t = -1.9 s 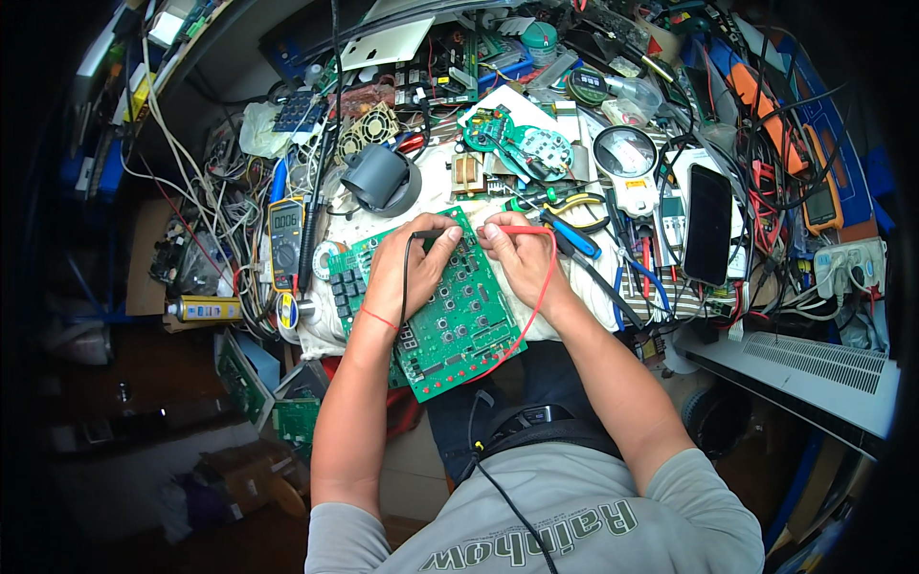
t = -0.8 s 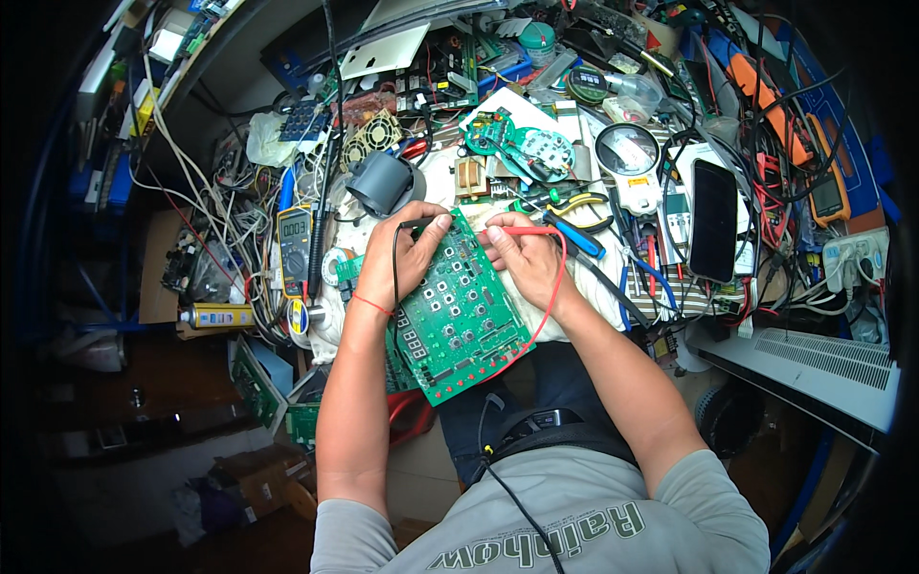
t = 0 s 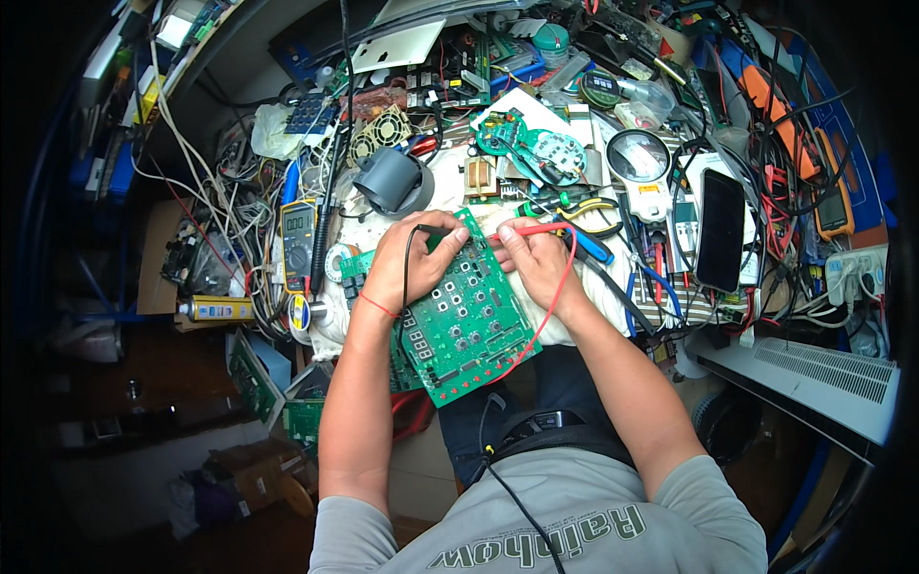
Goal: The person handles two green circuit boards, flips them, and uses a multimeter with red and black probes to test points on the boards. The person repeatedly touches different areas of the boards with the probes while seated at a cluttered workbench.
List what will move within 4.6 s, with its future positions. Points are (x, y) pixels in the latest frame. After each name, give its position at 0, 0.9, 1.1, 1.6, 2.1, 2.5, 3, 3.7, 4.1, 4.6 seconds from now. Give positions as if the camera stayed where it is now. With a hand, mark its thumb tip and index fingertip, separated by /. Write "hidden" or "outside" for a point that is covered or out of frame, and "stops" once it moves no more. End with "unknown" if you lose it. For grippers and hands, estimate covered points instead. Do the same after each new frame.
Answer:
black multimeter probe: (437, 230) (444, 228) (450, 228) (457, 228) (456, 226) (457, 225) (455, 226) (455, 225) (444, 227) (354, 284)
left hand: (463, 236)/(456, 229) (468, 238)/(465, 230) (472, 238)/(467, 227) (471, 236)/(467, 230) (472, 236)/(468, 230) (472, 237)/(469, 230) (475, 237)/(470, 230) (476, 237)/(472, 231) (466, 233)/(464, 228) (371, 269)/(379, 249)

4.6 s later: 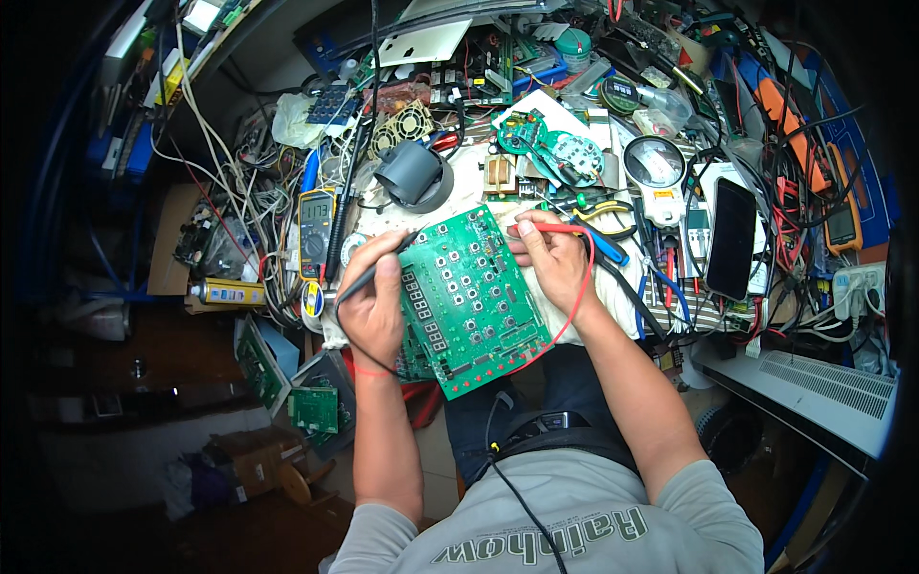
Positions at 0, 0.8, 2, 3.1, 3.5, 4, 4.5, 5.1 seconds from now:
green circuit board with buttons and digit display: (471, 298) (465, 297) (482, 298) (483, 296) (484, 296) (484, 295) (483, 295) (490, 293)
red multimeter probe: (550, 228) (486, 453) (397, 445) (500, 388) (495, 391) (495, 390) (498, 384) hidden
black multimeter probe: (372, 271) (439, 455) hidden hidden hidden hidden hidden hidden
left hand: (390, 257)/(398, 239) (453, 419)/(439, 390) (397, 416)/(420, 433) (507, 383)/(506, 375) (497, 378)/(498, 365) (483, 379)/(478, 372) (487, 378)/(481, 367) (489, 370)/(482, 362)
right hand: (525, 225)/(517, 222) (455, 443)/(440, 431) (494, 234)/(511, 247) (492, 234)/(516, 253) (499, 221)/(504, 236) (502, 216)/(492, 221) (498, 216)/(491, 217) (486, 205)/(481, 207)

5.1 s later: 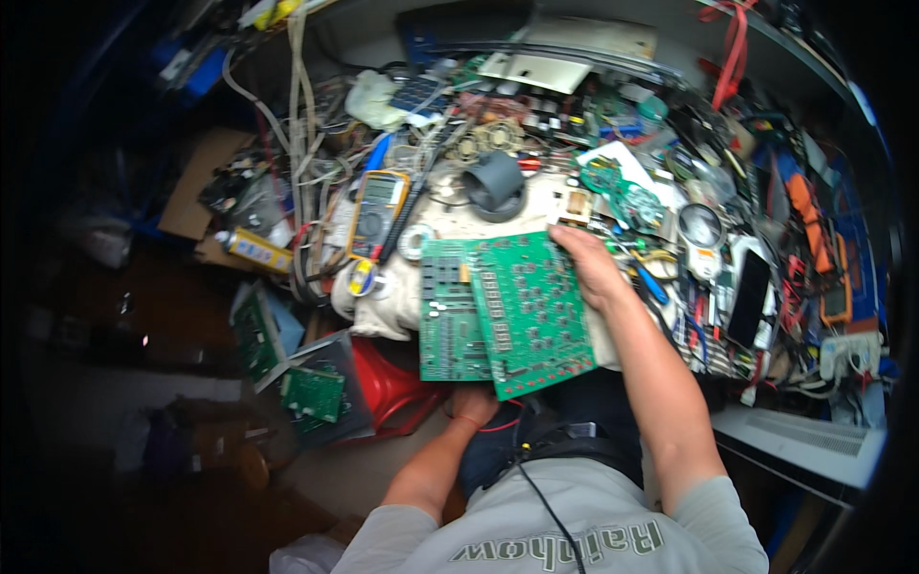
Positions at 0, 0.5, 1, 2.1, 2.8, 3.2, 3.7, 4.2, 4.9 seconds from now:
green circuit board with buttons and digit display: (531, 311) (534, 312) (534, 312) (532, 312) (531, 312) (530, 313) (531, 312) (564, 294) (596, 285)
right hand: (554, 229)/(545, 231) (553, 231)/(545, 235) (555, 230)/(547, 235) (552, 229)/(546, 237) (553, 230)/(545, 237) (553, 231)/(545, 237) (487, 325)/(501, 260) (558, 284)/(560, 227) (631, 281)/(635, 238)

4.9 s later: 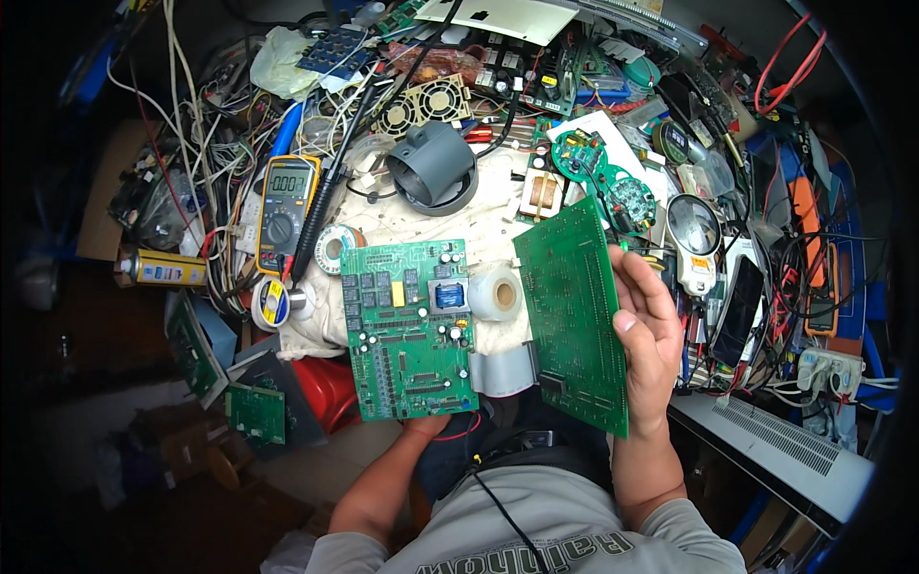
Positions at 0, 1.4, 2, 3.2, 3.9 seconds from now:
green circuit board with buttons and digit display: (572, 316) (500, 331) (534, 329) (566, 320) (577, 334)
red multimeter probe: hidden hidden (463, 399) (282, 500) (507, 361)
black multimeter probe: hidden hidden hidden (287, 508) (487, 363)
left hand: (455, 394)/(448, 377) (461, 384)/(457, 367) (454, 397)/(451, 385) (283, 471)/(278, 471) (482, 366)/(499, 323)
right hand: (619, 316)/(625, 253) (485, 351)/(508, 282) (534, 321)/(552, 254) (591, 319)/(598, 245) (539, 386)/(522, 371)

